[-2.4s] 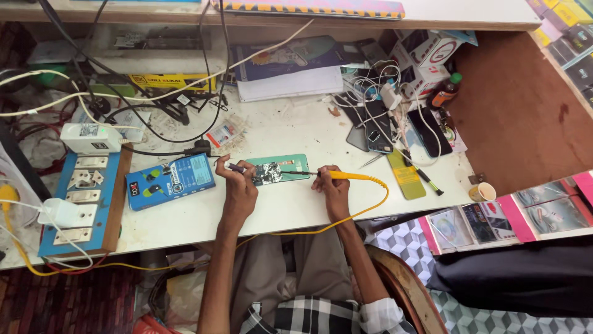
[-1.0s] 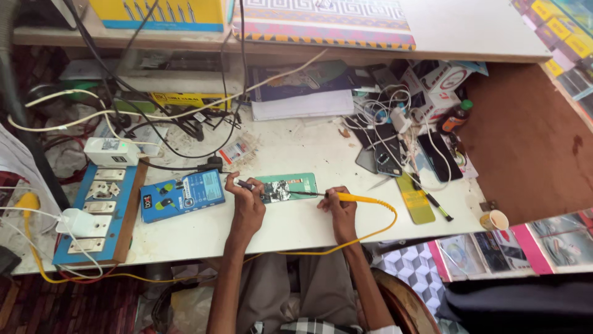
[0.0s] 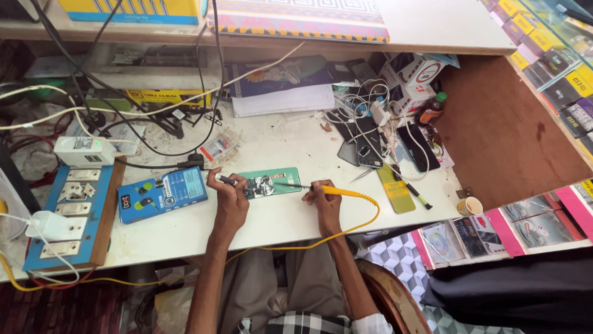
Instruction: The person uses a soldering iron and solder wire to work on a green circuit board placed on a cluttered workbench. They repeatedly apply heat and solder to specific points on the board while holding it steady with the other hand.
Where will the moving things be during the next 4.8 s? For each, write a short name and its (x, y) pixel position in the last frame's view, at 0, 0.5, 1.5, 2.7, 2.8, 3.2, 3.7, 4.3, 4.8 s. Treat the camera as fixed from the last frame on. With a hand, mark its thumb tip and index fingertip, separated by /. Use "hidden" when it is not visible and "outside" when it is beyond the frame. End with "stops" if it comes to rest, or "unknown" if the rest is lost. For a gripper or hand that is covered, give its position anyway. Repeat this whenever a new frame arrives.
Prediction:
right hand: (316, 184)/(312, 187) (324, 183)/(323, 179) (324, 183)/(326, 175) (330, 182)/(316, 183) (329, 182)/(320, 175) (331, 180)/(319, 180) (323, 179)/(316, 188) (307, 183)/(306, 188) (322, 183)/(321, 176)

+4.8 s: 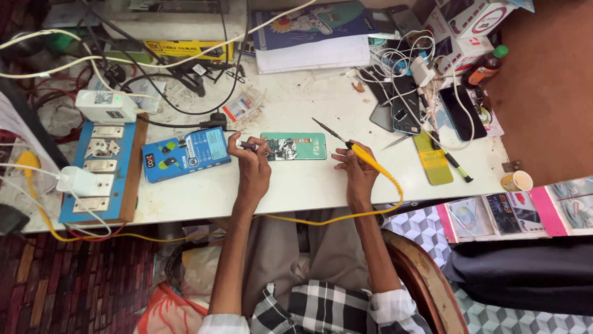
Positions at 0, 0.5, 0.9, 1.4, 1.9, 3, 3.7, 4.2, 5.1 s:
yellow soldering iron: (358, 150) (358, 163) (353, 161) stops
right hand: (351, 151)/(351, 143) (347, 157)/(345, 160) (343, 154)/(336, 155) (344, 154)/(338, 155) (340, 154)/(335, 157) stops

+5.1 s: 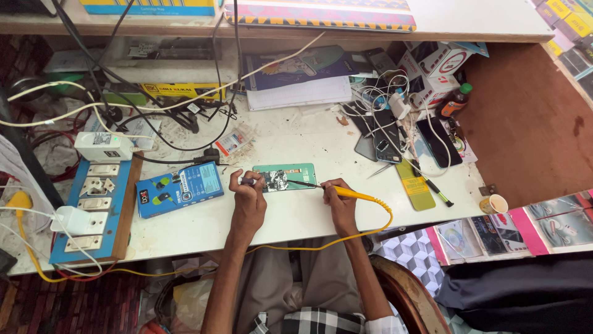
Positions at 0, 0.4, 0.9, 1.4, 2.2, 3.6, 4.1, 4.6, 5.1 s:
yellow soldering iron: (340, 190) (342, 191) (344, 190) (341, 189) (337, 189) (337, 190) (353, 185) (346, 184) (346, 185)
left hand: (260, 180)/(246, 174) (259, 181)/(243, 170) (259, 180)/(243, 171) (260, 180)/(244, 171) (259, 186)/(249, 173) (259, 169)/(243, 157) (269, 177)/(260, 158) (271, 187)/(262, 177) (262, 172)/(257, 173)
right hand: (329, 185)/(323, 187) (329, 185)/(325, 189) (333, 183)/(328, 186) (329, 182)/(325, 186) (324, 183)/(321, 185) (324, 185)/(322, 188) (343, 178)/(338, 175) (338, 178)/(333, 175) (337, 178)/(333, 176)

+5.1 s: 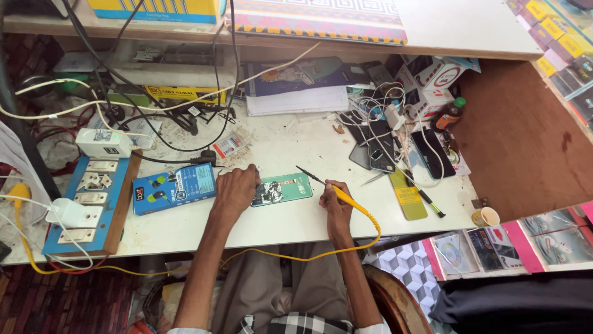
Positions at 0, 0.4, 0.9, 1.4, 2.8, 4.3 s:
small dark screwdriver with silver cap: hidden (236, 170) (225, 179) (227, 183) (235, 179) (231, 179)
left hand: (256, 176)/(251, 177) (241, 166)/(243, 164) (227, 175)/(226, 166) (229, 176)/(229, 167) (237, 175)/(238, 168) (233, 175)/(234, 165)
right hand: (329, 184)/(326, 183) (324, 188)/(319, 193) (325, 191)/(329, 185) (334, 188)/(331, 189) (324, 184)/(327, 199) (324, 184)/(326, 198)

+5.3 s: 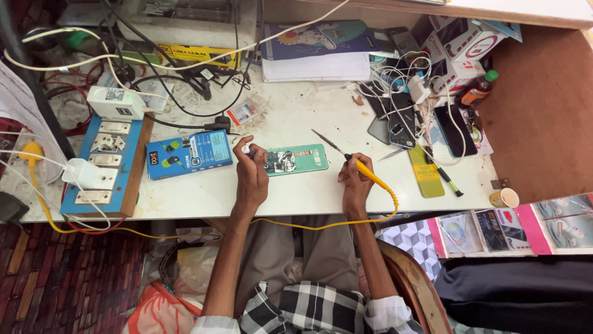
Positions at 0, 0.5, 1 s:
yellow soldering iron: (359, 166) (349, 176) (347, 165)
right hand: (354, 160)/(353, 158) (338, 168)/(342, 173) (341, 163)/(341, 157)

